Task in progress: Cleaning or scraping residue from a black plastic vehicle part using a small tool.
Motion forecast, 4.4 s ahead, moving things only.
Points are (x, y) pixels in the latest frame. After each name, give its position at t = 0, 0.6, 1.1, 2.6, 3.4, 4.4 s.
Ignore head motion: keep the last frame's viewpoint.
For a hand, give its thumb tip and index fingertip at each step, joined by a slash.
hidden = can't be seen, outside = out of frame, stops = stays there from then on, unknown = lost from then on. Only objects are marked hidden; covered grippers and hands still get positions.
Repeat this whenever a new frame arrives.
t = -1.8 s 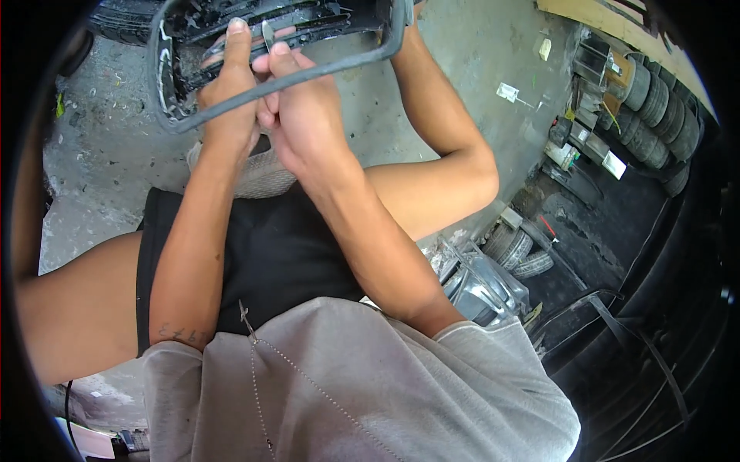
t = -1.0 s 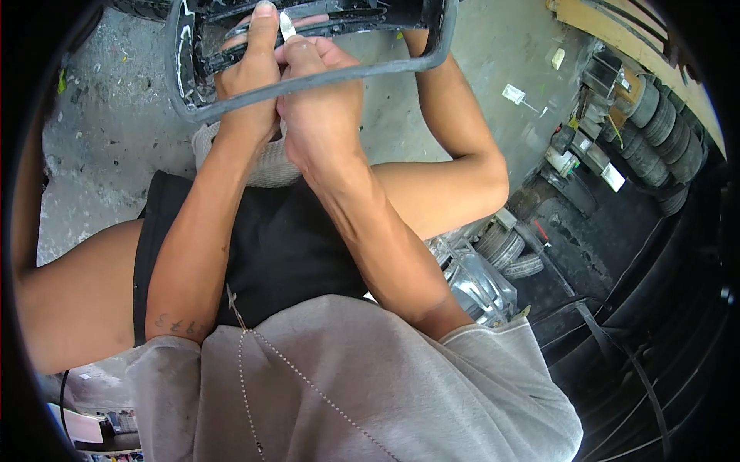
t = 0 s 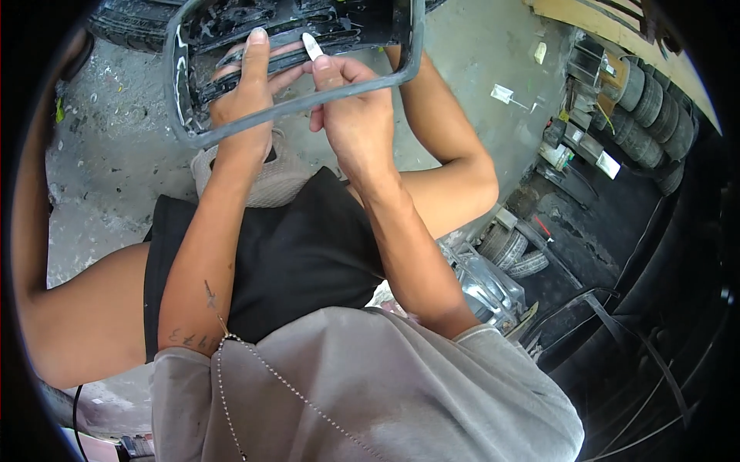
small scraping knife with yellow handle: (314, 50) (301, 46) (327, 35) (309, 30) stops
right hand: (319, 62)/(306, 80) (310, 48)/(309, 73) (341, 46)/(342, 53) (315, 32)/(334, 34) (330, 22)/(334, 23) (323, 21)/(335, 25)

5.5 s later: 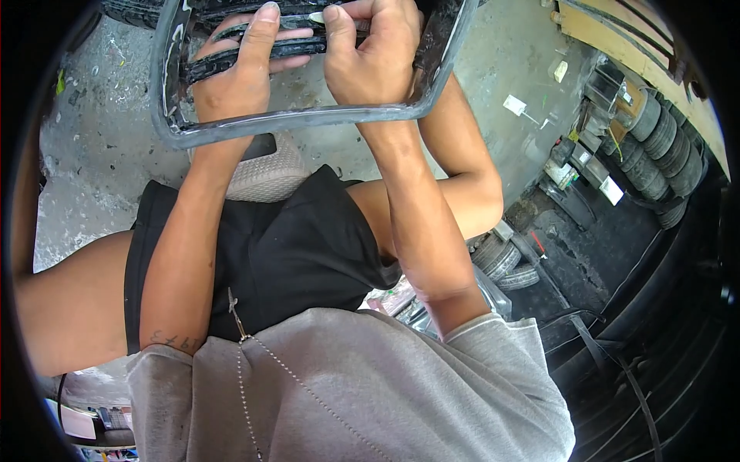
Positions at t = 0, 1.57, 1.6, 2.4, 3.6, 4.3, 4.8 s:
black plastic mirror housing: (303, 14) (299, 15) (298, 15) (305, 18) (298, 15) (284, 25) (281, 29)
small scraping knife with yellow handle: (321, 17) (318, 21) (317, 20) (321, 26) (307, 22) (302, 21) (302, 18)
left hand: (270, 10)/(286, 14) (260, 12)/(275, 14) (262, 12)/(276, 15) (271, 13)/(279, 24) (265, 10)/(274, 24) (255, 18)/(258, 21) (249, 12)/(264, 14)
right hand: (338, 12)/(353, 22) (333, 15)/(346, 25) (331, 14)/(345, 24) (328, 18)/(341, 28) (329, 18)/(337, 28) (324, 16)/(335, 26) (321, 14)/(334, 23)

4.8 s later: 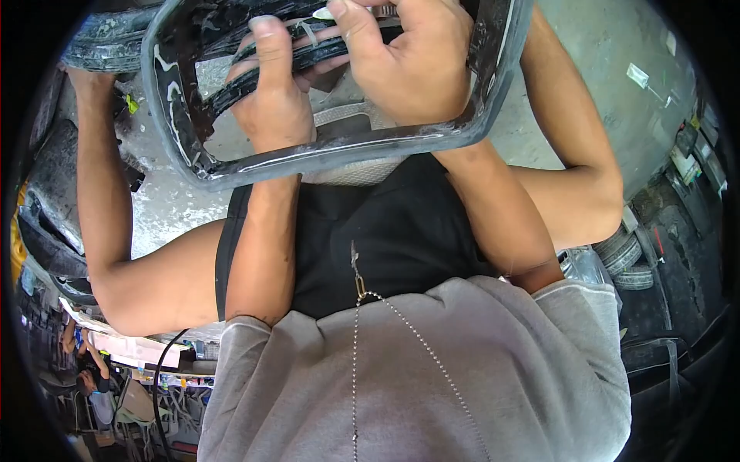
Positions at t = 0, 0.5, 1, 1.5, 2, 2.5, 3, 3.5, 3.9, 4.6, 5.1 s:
black plastic mirror housing: (318, 25) (316, 33) (311, 37) (304, 37) (308, 41) (308, 36) (306, 30) (326, 23) (321, 20) (327, 24) (319, 22)
small scraping knife with yellow handle: (327, 13) (315, 20) (313, 26) (308, 29) (312, 24) (310, 36) (307, 49) (378, 44) (377, 65) (366, 24) (326, 33)
left hand: (266, 25)/(296, 13) (256, 27)/(275, 18) (268, 15)/(291, 11) (243, 21)/(289, 10) (253, 24)/(293, 21) (250, 18)/(287, 16) (239, 25)/(289, 16) (247, 27)/(295, 15) (240, 29)/(284, 17) (260, 23)/(291, 23) (263, 21)/(296, 29)
right hand: (349, 1)/(367, 8) (340, 6)/(358, 9) outside/(349, 4) (335, 8)/(345, 14) (338, 4)/(353, 11) (298, 9)/(316, 12) (325, 41)/(313, 5) (341, 39)/(345, 18) (315, 76)/(322, 43) (366, 23)/(372, 19) (344, 29)/(355, 35)

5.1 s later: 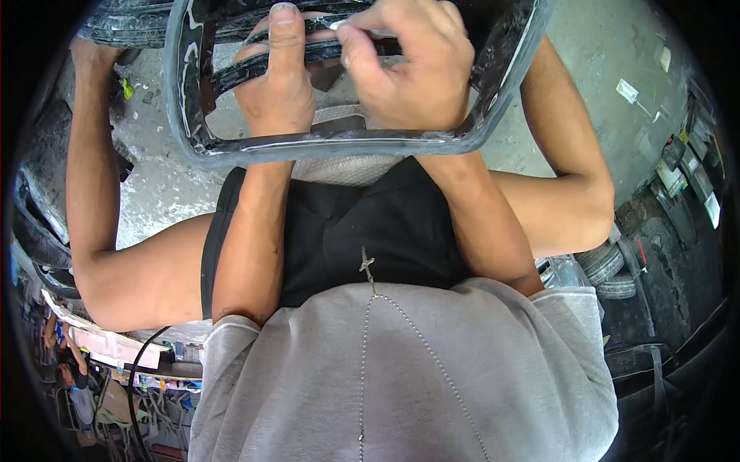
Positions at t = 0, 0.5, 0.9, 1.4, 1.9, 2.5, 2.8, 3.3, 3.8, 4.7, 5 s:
black plastic mirror housing: (333, 16) (332, 17) (329, 16) (329, 17) (332, 13) (346, 19) (344, 8) outside outside (470, 72) (460, 40)
small scraping knife with yellow handle: (342, 25) (341, 20) (344, 19) (338, 18) (344, 17) (347, 111) (423, 89) (404, 60) hidden hidden hidden
left hand: (279, 8)/(308, 21) (285, 10)/(314, 30) (282, 6)/(316, 23) (281, 5)/(316, 18) (276, 4)/(312, 14) (271, 10)/(290, 5) outside (198, 18)/(241, 4) outside/(220, 17) (448, 102)/outside (454, 90)/outside
right hand: (361, 24)/(371, 30) (358, 19)/(368, 23) (357, 18)/(367, 22) (353, 16)/(366, 22) (355, 20)/(366, 15) (375, 106)/(362, 25) (414, 91)/(422, 21) (412, 68)/(405, 29) (389, 68)/(390, 11) (398, 80)/(408, 11) (379, 71)/(394, 2)

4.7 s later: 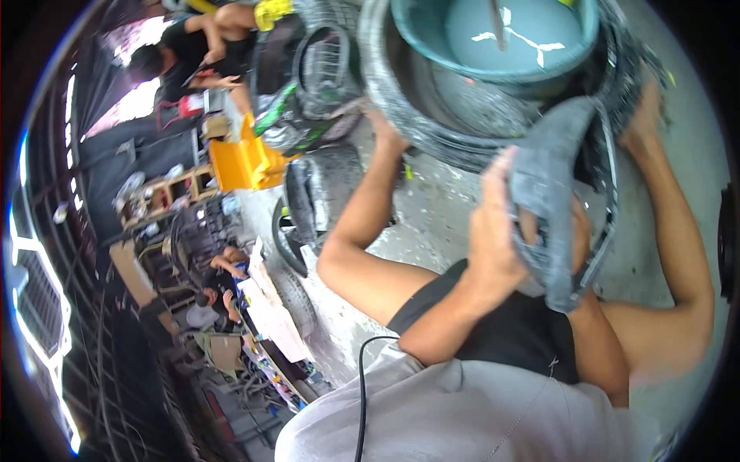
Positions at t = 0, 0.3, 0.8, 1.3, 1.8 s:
black plastic mirror housing: (561, 196) (556, 181) (557, 175) (467, 171) (521, 140)
left hand: (537, 207)/(503, 146) (540, 202)/(496, 144) (532, 203)/(496, 150) (444, 185)/(434, 135) (544, 171)/(561, 127)
right hand: (542, 207)/(541, 169) (535, 203)/(540, 164) (545, 198)/(536, 160) (562, 202)/(556, 177) (598, 148)/(596, 142)

